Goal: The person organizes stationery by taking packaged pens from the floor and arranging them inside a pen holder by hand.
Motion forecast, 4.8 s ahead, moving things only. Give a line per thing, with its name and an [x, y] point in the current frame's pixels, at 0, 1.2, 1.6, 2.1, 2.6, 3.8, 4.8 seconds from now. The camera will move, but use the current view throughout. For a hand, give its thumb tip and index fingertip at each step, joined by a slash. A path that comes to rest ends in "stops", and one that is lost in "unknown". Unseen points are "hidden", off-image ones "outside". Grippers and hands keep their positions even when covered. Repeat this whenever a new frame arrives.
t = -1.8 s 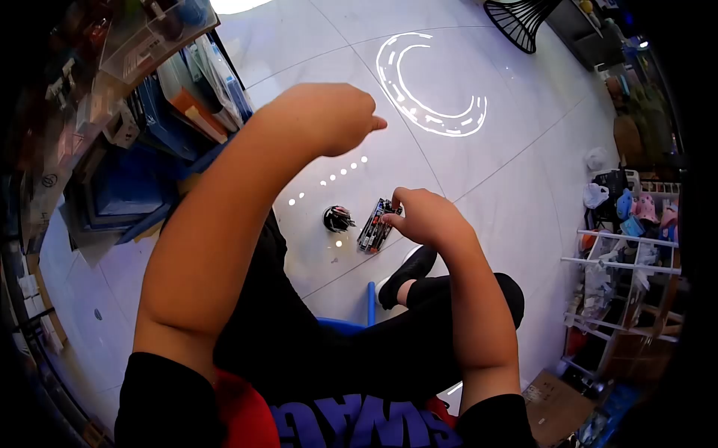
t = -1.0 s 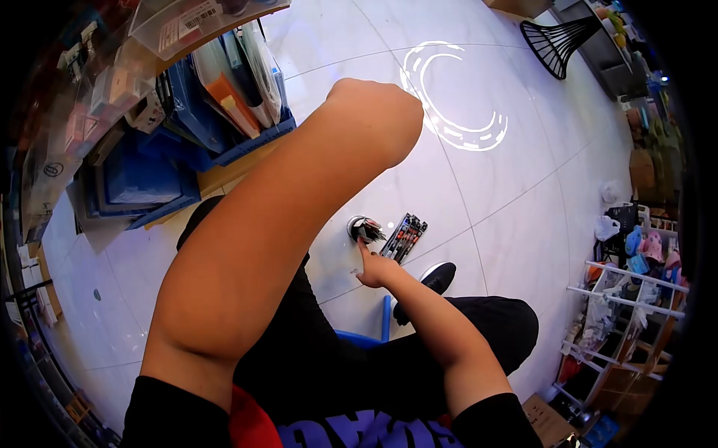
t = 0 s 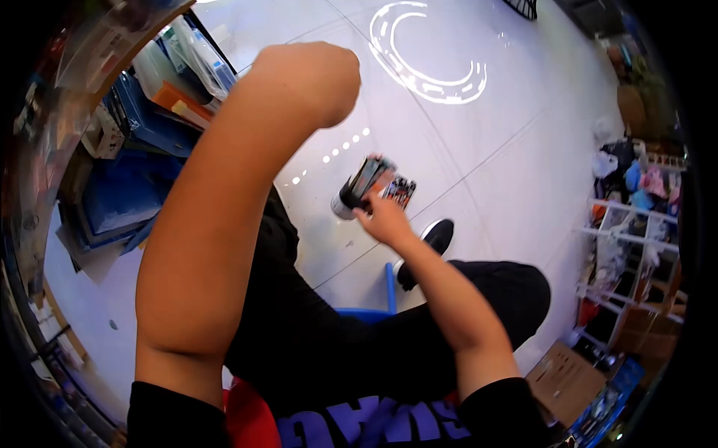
black mesh pen holder: [351, 198] [396, 82] [398, 92] [399, 95] [398, 87] [457, 185] [443, 180]
black pen pack: hidden hidden hidden hidden hidden [522, 122] [536, 140]
left hand: [343, 81]/[319, 84] [412, 89]/[383, 42] [407, 90]/[386, 51] [407, 91]/[384, 56] [411, 88]/[387, 51] [485, 225]/[483, 173] [471, 219]/[461, 171]
right hand: [355, 212]/[365, 201] [383, 204]/[397, 204] [386, 209]/[400, 206] [387, 208]/[400, 214] [397, 209]/[402, 214] [504, 152]/[491, 139] [526, 161]/[544, 126]

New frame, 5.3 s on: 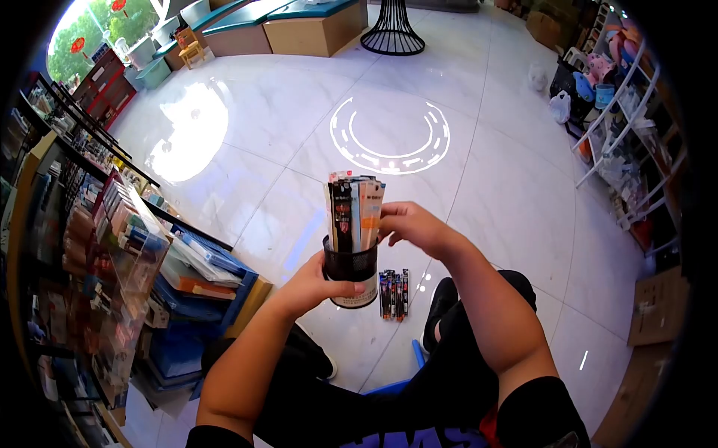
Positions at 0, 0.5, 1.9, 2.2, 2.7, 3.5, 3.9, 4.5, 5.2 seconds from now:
black mesh pen holder: [351, 272] [330, 254] [307, 264] [321, 251] [329, 245] [329, 243] [324, 235] [344, 250] [353, 258]
black pen pack: [342, 215] [322, 205] hidden hidden hidden hidden hidden hidden hidden
black pen pack: hidden [396, 192] [311, 218] [341, 220] [349, 213] [348, 213] [336, 203] hidden hidden
pink and white pen pack: hidden hidden hidden hidden [404, 286] [410, 277] [381, 212] [362, 197] [354, 225]
black pen pack: hidden hidden hidden hidden hidden hidden [398, 217] [391, 184] [393, 185]
left hand: [360, 292]/[362, 251] [352, 265]/[341, 244] [325, 275]/[309, 252] [329, 266]/[313, 245] [334, 261]/[317, 241] [332, 262]/[317, 244] [337, 251]/[320, 241] [357, 269]/[338, 248] [366, 276]/[350, 251]
right hand: [376, 223]/[363, 222] [388, 189]/[385, 189] [388, 248]/[400, 239] [405, 294]/[418, 287] [406, 289]/[411, 293] [407, 288]/[412, 293] [381, 216]/[386, 217] [357, 208]/[367, 195] [386, 174]/[370, 183]

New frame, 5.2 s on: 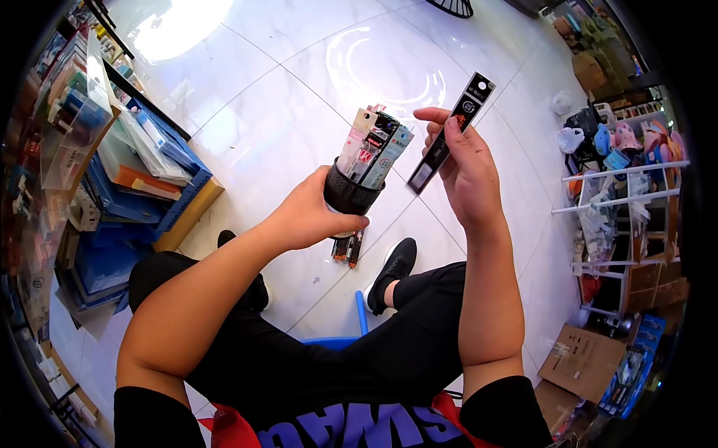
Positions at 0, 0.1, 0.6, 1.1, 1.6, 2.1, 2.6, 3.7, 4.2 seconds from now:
black mesh pen holder: [350, 194] [350, 196] [348, 197] [346, 195] [347, 196] [331, 171] [335, 164] [349, 200] [339, 205]
pink and white pen pack: [366, 155] [366, 157] [363, 156] [360, 154] [358, 156] [335, 125] [345, 124] [342, 145] [342, 155]
black pen pack: [451, 133] [448, 133] [434, 135] [396, 138] [374, 157] [355, 127] [362, 128] [358, 146] [357, 162]
left hand: [363, 223]/[346, 183] [364, 225]/[347, 184] [361, 224]/[340, 188] [361, 223]/[342, 186] [360, 224]/[340, 187] [349, 194]/[326, 163] [349, 186]/[327, 165] [364, 224]/[360, 183] [356, 234]/[345, 191]
right hand: [452, 118]/[421, 117] [449, 121]/[423, 117] [440, 140]/[422, 122] [398, 148]/[412, 123] [380, 165]/[393, 139] [375, 188]/[384, 183] [353, 241]/[364, 240] [375, 161]/[376, 159] [464, 155]/[464, 152]

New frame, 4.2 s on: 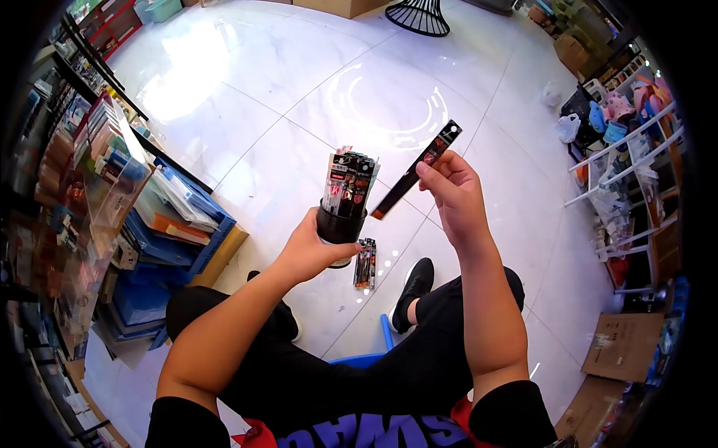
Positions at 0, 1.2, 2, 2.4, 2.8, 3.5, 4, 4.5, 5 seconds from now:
black mesh pen holder: [339, 228] [343, 241] [334, 229] [339, 222] [344, 229] [347, 229] [355, 237] stops
black pen pack: [416, 169] [336, 185] [337, 183] hidden hidden hidden hidden hidden hidden
black pen pack: hidden [377, 176] [394, 170] [406, 164] [374, 182] [373, 187] hidden hidden hidden
black pen pack: hidden [384, 180] [401, 182] [412, 188] [386, 202] [391, 185] [375, 206] [376, 203] [388, 194]
left hand: [355, 249]/[344, 217] [352, 259]/[358, 213] [357, 242]/[340, 201] [358, 246]/[333, 212] [360, 251]/[338, 216] [362, 253]/[341, 220] [366, 263]/[348, 229] stops
right hand: [421, 165]/[424, 162] [377, 188]/[370, 190] [400, 160]/[398, 161] [426, 152]/[415, 150] [381, 180]/[377, 175] [398, 171]/[399, 163] [364, 199]/[370, 187] [397, 177]/[393, 163] [401, 180]/[388, 161]

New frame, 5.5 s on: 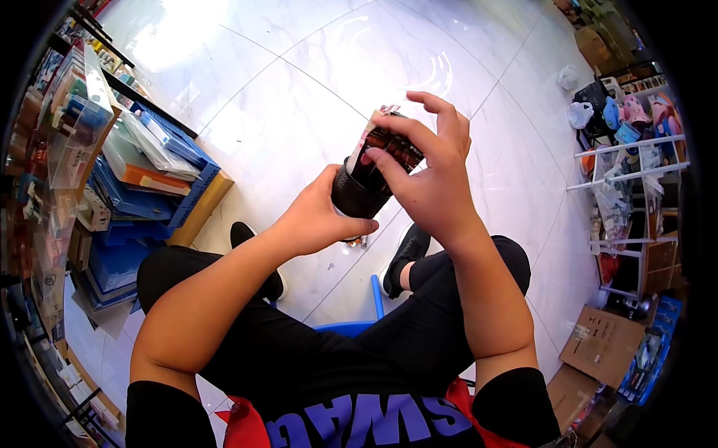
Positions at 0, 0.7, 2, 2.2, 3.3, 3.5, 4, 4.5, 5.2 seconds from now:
black mesh pen holder: [360, 193] [315, 144] [323, 131] [323, 131] [343, 201] [343, 198] [344, 207] [328, 183] [351, 207]
black pen pack: [393, 157] [339, 93] [349, 86] [345, 87] hidden hidden hidden hidden hidden
black pen pack: hidden hidden hidden hidden [395, 159] [399, 161] [392, 165] [421, 161] [370, 165]
black pen pack: hidden hidden hidden hidden hidden [380, 143] [381, 144] [294, 123] [334, 150]
left hand: [374, 226]/[352, 184] [339, 161]/[313, 141] [340, 149]/[319, 132] [338, 150]/[325, 130] [358, 222]/[361, 180] [356, 218]/[365, 181] [352, 229]/[368, 183] [353, 205]/[341, 162] [368, 239]/[360, 191]
right hand: [377, 157]/[382, 120] [365, 216]/[379, 211] [360, 198]/[365, 199] [343, 153]/[346, 152] [374, 171]/[374, 164] [376, 170]/[377, 161] [370, 178]/[372, 169] [409, 148]/[404, 157] [366, 185]/[424, 114]

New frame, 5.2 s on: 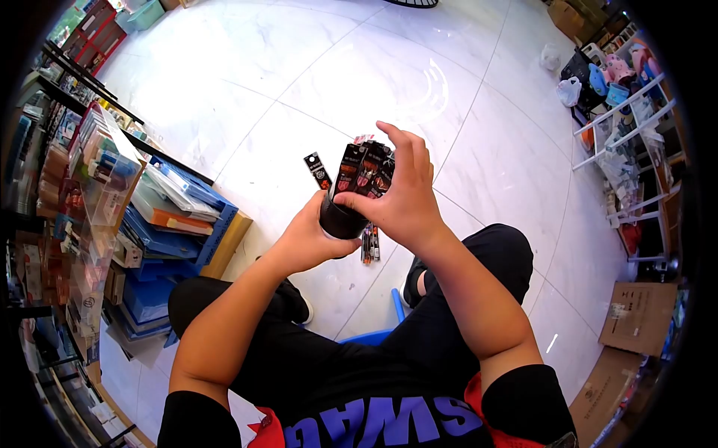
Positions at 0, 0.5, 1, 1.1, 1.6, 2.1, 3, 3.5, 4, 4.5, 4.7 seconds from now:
black mesh pen holder: [342, 218] [349, 241] [345, 238] [343, 231] [332, 210] [332, 207] [337, 206] [341, 211] [323, 205] [337, 209] [341, 210]
black pen pack: [346, 179] [351, 201] [348, 194] [338, 185] [326, 171] [330, 171] hidden hidden hidden hidden hidden
black pen pack: [320, 174] [337, 175] [348, 162] [361, 143] [395, 141] [351, 170] hidden hidden hidden hidden hidden
black pen pack: hidden hidden hidden hidden hidden hidden [375, 161] [366, 170] [335, 155] hidden hidden
white pen pack with black top: hidden hidden hidden hidden hidden hidden hidden hidden [383, 162] [392, 148] [366, 170]
left hand: [360, 243]/[349, 205] [357, 277]/[362, 221] [353, 273]/[360, 217] [355, 267]/[358, 214] [350, 232]/[333, 198] [352, 229]/[332, 195] [353, 233]/[332, 201] [357, 236]/[345, 196] [346, 222]/[332, 180] [354, 234]/[329, 201] [356, 236]/[331, 201]
right hand: [347, 197]/[381, 129] [372, 182]/[365, 179] [357, 192]/[350, 182] [367, 171]/[359, 166] [413, 119]/[407, 122] [355, 172]/[362, 157] [394, 144]/[390, 109] [390, 139]/[384, 123] [384, 140]/[377, 144] [400, 130]/[393, 128] [365, 167]/[369, 146]

